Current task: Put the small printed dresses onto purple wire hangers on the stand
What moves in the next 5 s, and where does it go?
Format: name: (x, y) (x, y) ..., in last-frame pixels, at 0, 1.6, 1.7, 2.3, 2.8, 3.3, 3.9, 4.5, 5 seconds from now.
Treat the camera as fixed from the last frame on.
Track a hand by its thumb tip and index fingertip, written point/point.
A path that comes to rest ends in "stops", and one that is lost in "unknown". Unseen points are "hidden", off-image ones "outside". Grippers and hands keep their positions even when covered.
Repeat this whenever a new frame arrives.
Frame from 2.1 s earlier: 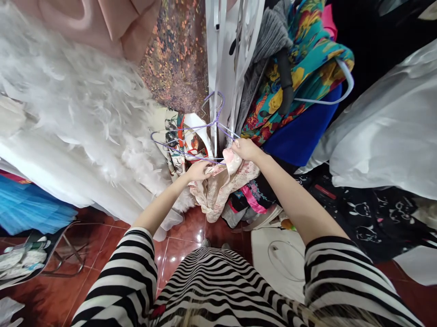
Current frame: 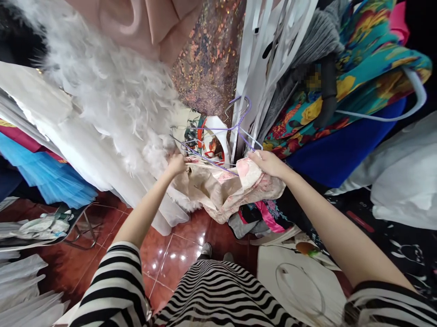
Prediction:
small cream and pink floral dress: (227, 188) (227, 184) (228, 184) (232, 184) (231, 180) (228, 181) stops
purple wire hanger: (232, 143) (236, 139) (235, 140) (236, 138) (238, 136) (240, 136) (243, 134) stops
left hand: (187, 165)/(188, 167) (186, 136)/(184, 135) (196, 136)/(196, 134) (190, 141)/(191, 145) (196, 147)/(198, 140) (200, 140)/(202, 144) (205, 140)/(206, 142) (205, 140)/(206, 142) (200, 139)/(201, 140)
right hand: (242, 153)/(254, 163) (259, 144)/(252, 141) (258, 144)/(251, 142) (259, 142)/(251, 144) (266, 135)/(260, 144) (265, 133)/(264, 142) stops

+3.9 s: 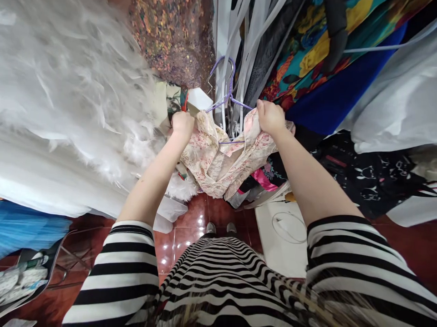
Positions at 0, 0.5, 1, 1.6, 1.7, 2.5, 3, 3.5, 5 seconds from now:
left hand: (189, 125)/(190, 127) (189, 125)/(190, 127) (184, 124)/(184, 126) stops
right hand: (252, 102)/(249, 110) (252, 103)/(248, 110) (251, 105)/(250, 112) (252, 103)/(250, 112) (252, 104)/(250, 112) (253, 104)/(250, 113) (252, 110)/(251, 114) (259, 117)/(253, 118) (263, 115)/(254, 118)

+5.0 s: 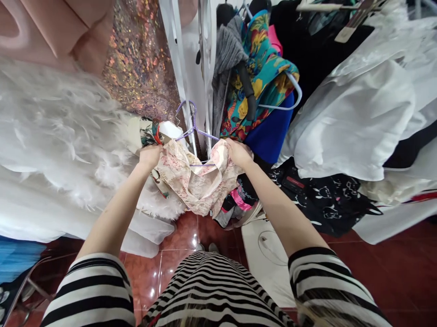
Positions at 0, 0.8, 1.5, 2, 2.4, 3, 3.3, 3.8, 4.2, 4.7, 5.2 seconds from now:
left hand: (161, 151)/(159, 153) (161, 152)/(159, 154) (160, 153)/(159, 155) (153, 155)/(157, 157) (154, 155)/(157, 154) (147, 158)/(152, 158) (143, 160)/(149, 160) (146, 160)/(150, 161) (147, 159)/(151, 161) (148, 160)/(153, 156) (174, 165)/(177, 158)
right hand: (225, 145)/(220, 146) (223, 144)/(219, 147) (223, 145)/(219, 146) (235, 152)/(230, 146) (236, 153)/(228, 146) (244, 150)/(239, 151) (236, 143)/(241, 154) (238, 137)/(236, 146) (226, 142)/(229, 150) (218, 141)/(219, 143) (217, 151)/(215, 143)

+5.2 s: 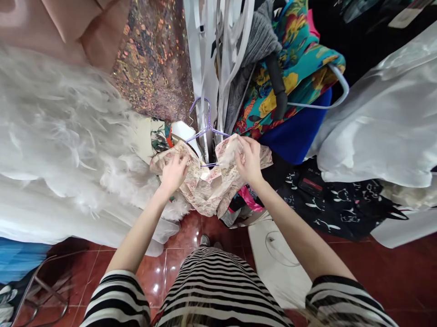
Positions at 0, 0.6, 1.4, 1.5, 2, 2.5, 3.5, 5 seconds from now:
left hand: (186, 166)/(188, 159) (192, 200)/(188, 191) (195, 198)/(197, 200) (198, 199)/(200, 202) (208, 210)/(209, 211) (212, 208)/(214, 212) (223, 240)/(220, 229) (224, 242)/(225, 240)
right hand: (234, 151)/(231, 142) (217, 188)/(223, 190) (218, 198)/(219, 198) (216, 197)/(217, 198) (210, 200)/(212, 202) (218, 215)/(214, 210) (219, 223)/(218, 222) (221, 242)/(222, 241)

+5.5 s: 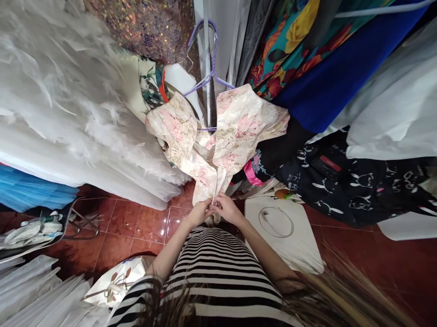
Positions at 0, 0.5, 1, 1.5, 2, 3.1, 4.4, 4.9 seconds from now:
small cream and pink floral dress: (216, 151) (216, 153) (215, 153) (211, 155) (210, 155) (211, 163) (209, 154) (210, 153)
left hand: (215, 212)/(216, 205) (220, 214)/(219, 215) (223, 218)/(217, 223) (200, 222)/(198, 225) (199, 214)/(192, 223) (208, 224)/(196, 228) (202, 209)/(194, 214) (202, 207)/(198, 209)
right hand: (210, 207)/(212, 209) (216, 211)/(218, 212) (219, 220)/(218, 220) (203, 216)/(199, 221) (198, 218)/(196, 219) (204, 219)/(206, 224) (201, 201)/(201, 206) (201, 205)/(199, 208)

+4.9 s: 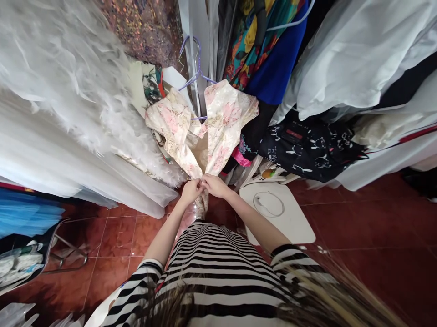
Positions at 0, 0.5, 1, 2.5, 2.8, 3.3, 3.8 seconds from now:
small cream and pink floral dress: (204, 138) (205, 141) (206, 139) (206, 136) (204, 134) (203, 130) (199, 128)
left hand: (204, 187)/(201, 189) (204, 187)/(202, 190) (210, 186)/(209, 186) (207, 173)/(208, 176) (205, 173)/(206, 174) (203, 164)/(204, 166) (201, 151)/(201, 152)
right hand: (203, 185)/(201, 187) (206, 180)/(205, 182) (211, 180)/(207, 182) (213, 165)/(206, 165) (209, 158)/(203, 158) (208, 153)/(202, 154) (203, 147)/(196, 144)

